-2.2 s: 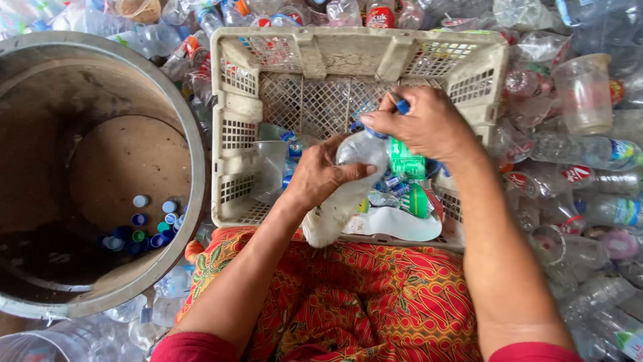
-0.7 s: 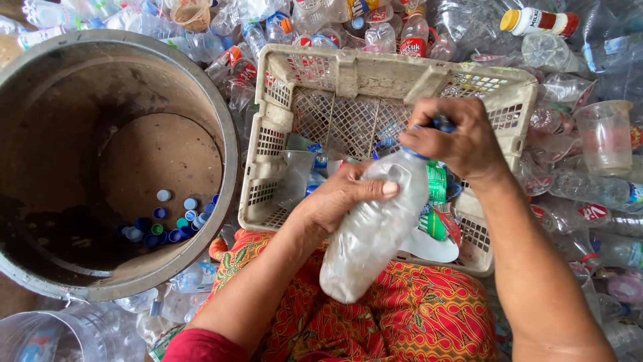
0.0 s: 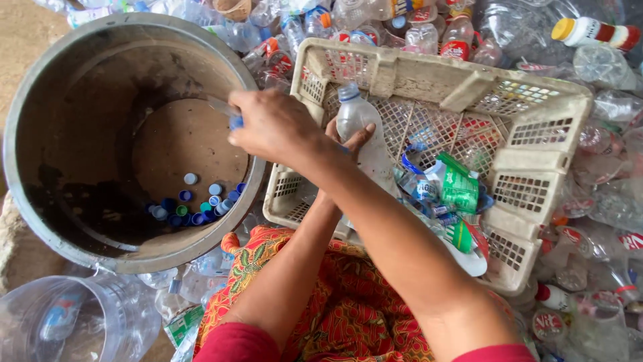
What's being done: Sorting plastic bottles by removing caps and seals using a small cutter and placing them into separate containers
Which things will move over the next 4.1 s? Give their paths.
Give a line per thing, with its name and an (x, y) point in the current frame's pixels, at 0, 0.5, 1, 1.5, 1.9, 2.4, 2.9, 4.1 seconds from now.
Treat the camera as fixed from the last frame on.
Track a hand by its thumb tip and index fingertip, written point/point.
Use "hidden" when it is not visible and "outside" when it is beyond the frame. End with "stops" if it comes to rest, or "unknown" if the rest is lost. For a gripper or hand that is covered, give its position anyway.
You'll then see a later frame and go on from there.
blue-handled cutter: (237, 119) (233, 112) (513, 202) outside outside outside outside (440, 135)
dirty clear unlabelled bottle: (367, 146) (344, 139) (472, 190) outside hidden hidden hidden hidden
blue bottle cap: (236, 124) (180, 150) hidden hidden hidden hidden hidden hidden
Pocari Sweat bottle: hidden hidden hidden outside outside outside (556, 285) (397, 181)
white bottle cap: hidden hidden hidden hidden outside outside outside (416, 179)
left hand: (383, 120)/(352, 112) (339, 109)/(325, 111) (473, 169)/(469, 148) outside outside outside outside/(638, 262) (413, 215)/(397, 158)
right hand: (239, 137)/(241, 120) (174, 133)/(164, 66) (461, 221)/(478, 176) outside outside outside outside (412, 158)/(432, 160)

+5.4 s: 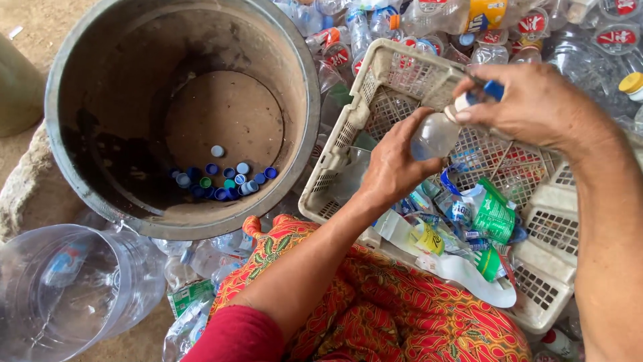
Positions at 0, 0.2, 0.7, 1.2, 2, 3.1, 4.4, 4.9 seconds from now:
blue-handled cutter: (489, 88) (417, 71) (444, 154) (460, 202) (425, 228) hidden (413, 225) (564, 249)
Pocari Sweat bottle: (432, 139) (410, 161) (425, 163) (426, 176) (419, 171) (497, 181) (449, 157) (577, 216)
white bottle cap: (464, 103) (387, 86) (249, 192) stops
blue Pocari Sweat label: hidden (409, 182) (435, 177) (429, 192) (414, 186) (442, 217) (395, 213) (435, 227)
left hand: (436, 167)/(432, 112) (429, 151)/(403, 115) (425, 141)/(402, 129) (419, 137)/(411, 139) (399, 132)/(388, 132) (456, 142)/(454, 141) (409, 117)/(402, 117) (527, 151)/(516, 154)
right hand: (461, 115)/(465, 97) (394, 107)/(382, 73) (403, 188)/(437, 146) (443, 193)/(446, 204) (414, 228)/(419, 232) (462, 192)/(459, 200) (403, 233)/(400, 231) (508, 244)/(539, 200)

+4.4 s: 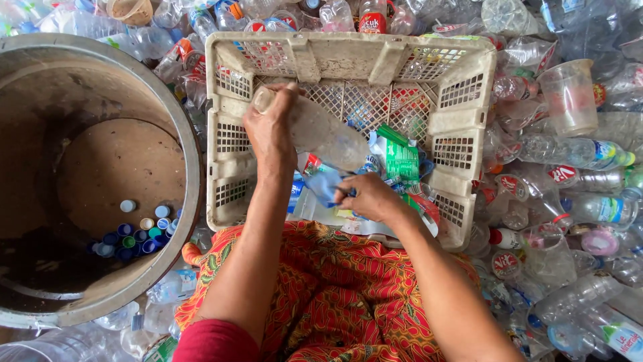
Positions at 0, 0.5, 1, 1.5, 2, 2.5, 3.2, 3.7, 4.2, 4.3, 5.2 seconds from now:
blue-handled cutter: (347, 191) (473, 182) outside outside outside outside (400, 146) (350, 51) (312, 77) (345, 141) (358, 142)
Pocari Sweat bottle: (316, 131) outside outside outside outside stops
blue Pocari Sweat label: (323, 186) (370, 184) stops
small clear bottle: hidden hidden hidden outside outside outside (375, 167) (309, 142) (294, 120) (286, 119) (300, 124)
orange bottle cap: hidden hidden hidden hidden hidden (571, 350) (458, 209) (339, 62) (92, 210) stops
red and white bottle label: hidden hidden hidden outside hidden hidden hidden (324, 170) (318, 148) (309, 146) (320, 149)
left hand: (296, 83)/(292, 85) (410, 94)/(406, 99) outside outside outside outside (375, 172)/(371, 136) (324, 122)/(327, 117) (307, 100)/(303, 88) (299, 101)/(295, 87) (301, 94)/(299, 88)
right hand: (340, 202)/(336, 201) (422, 192)/(441, 139) outside outside outside outside (379, 137)/(407, 163) (335, 73)/(338, 57) (294, 80)/(281, 67) (339, 143)/(338, 139) (327, 140)/(334, 135)

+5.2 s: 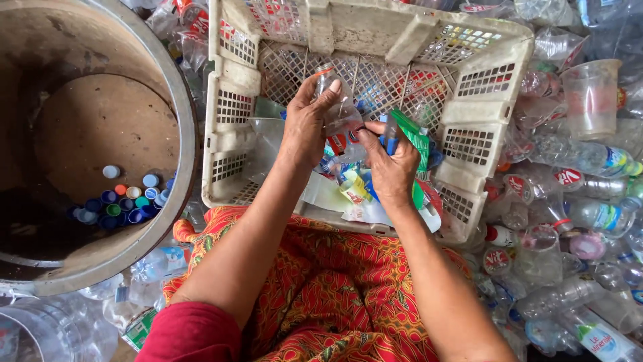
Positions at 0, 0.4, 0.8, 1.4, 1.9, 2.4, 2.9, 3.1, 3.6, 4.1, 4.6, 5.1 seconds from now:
blue-handled cutter: (391, 139) (369, 158) (394, 138) (404, 138) (414, 142) outside outside outside (436, 358) outside (582, 232) (468, 159)
small clear bottle: (340, 116) (337, 114) (338, 113) (350, 116) (350, 113) outside outside hidden hidden hidden hidden hidden
red and white bottle label: (345, 141) (336, 148) (347, 140) (372, 126) (392, 163) (391, 120) stops
clear Aqua water bottle: hidden hidden hidden hidden hidden hidden hidden hidden hidden (620, 288) (491, 179) (385, 216)
blue bottle cap: hidden hidden hidden hidden hidden hidden hidden hidden hidden hidden (551, 125) (435, 167)
light blue Aqua label: hidden hidden hidden hidden hidden hidden hidden hidden hidden (606, 271) (495, 171) (390, 193)
left hand: (337, 82)/(333, 75) (337, 85)/(330, 79) (336, 87)/(324, 84) (334, 83)/(331, 82) (348, 87)/(338, 73) outside outside outside outside/(535, 357) (557, 344)/(554, 338) (527, 203)/(499, 141) (412, 232)/(406, 185)
right hand: (359, 133)/(366, 129) (333, 159)/(347, 124) (360, 133)/(379, 134) (373, 132)/(377, 132) (412, 158)/(409, 130) outside/(620, 336) outside outside (417, 332)/(416, 328) (611, 306)/outside (565, 207)/(543, 205) (420, 162)/(445, 171)

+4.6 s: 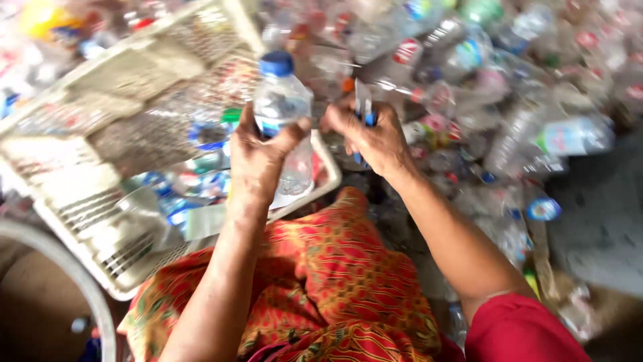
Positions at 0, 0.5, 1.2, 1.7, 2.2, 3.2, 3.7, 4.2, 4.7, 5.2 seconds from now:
blue-handled cutter: (366, 116) (213, 142) outside (184, 186) (205, 178) (237, 166) (278, 104) (224, 142) (531, 333) (496, 276)
clear Aqua water bottle: (283, 131) (233, 218) (182, 209) (179, 196) (157, 194) (190, 195) (158, 198) (189, 158) (508, 334) (468, 336)
blue bottle cap: (276, 65) (200, 165) outside hidden hidden hidden hidden hidden hidden hidden
light blue Aqua label: (281, 123) (227, 199) (172, 201) (171, 196) (153, 191) (184, 194) (265, 149) (235, 183) hidden hidden
left hand: (311, 128)/(272, 99) (245, 217)/(231, 185) (162, 193)/(155, 175) (146, 168)/(149, 165) (117, 167)/(119, 172) (111, 167)/(139, 163) (109, 167)/(114, 173) (137, 130)/(151, 130) (475, 292)/(482, 274) (497, 247)/(491, 243)
right hand: (332, 110)/(331, 118) (178, 172)/(218, 159) outside (166, 216)/(166, 174) (175, 202)/(182, 193) (226, 182)/(230, 180) (271, 117)/(269, 114) (195, 178)/(189, 132) (512, 353)/(511, 315) (497, 341)/(494, 333)

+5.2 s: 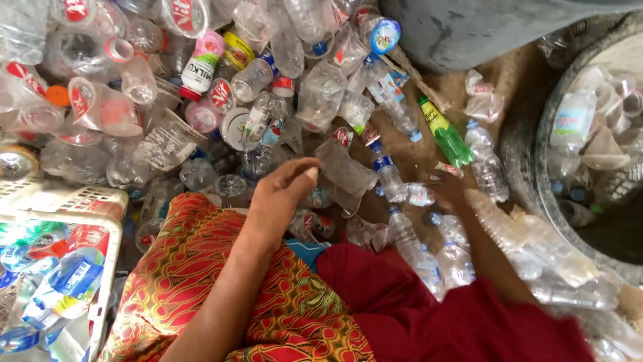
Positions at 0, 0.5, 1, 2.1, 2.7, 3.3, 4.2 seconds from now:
blue-handled cutter: (359, 175) (244, 170) (42, 163) outside outside outside outside
small bottle with dark blue label: (386, 173) (334, 142) outside outside outside outside outside
left hand: (316, 173)/(318, 162) (271, 190)/(277, 178) outside outside outside outside outside
right hand: (434, 180)/(430, 174) (312, 100)/(329, 89) outside outside outside outside outside

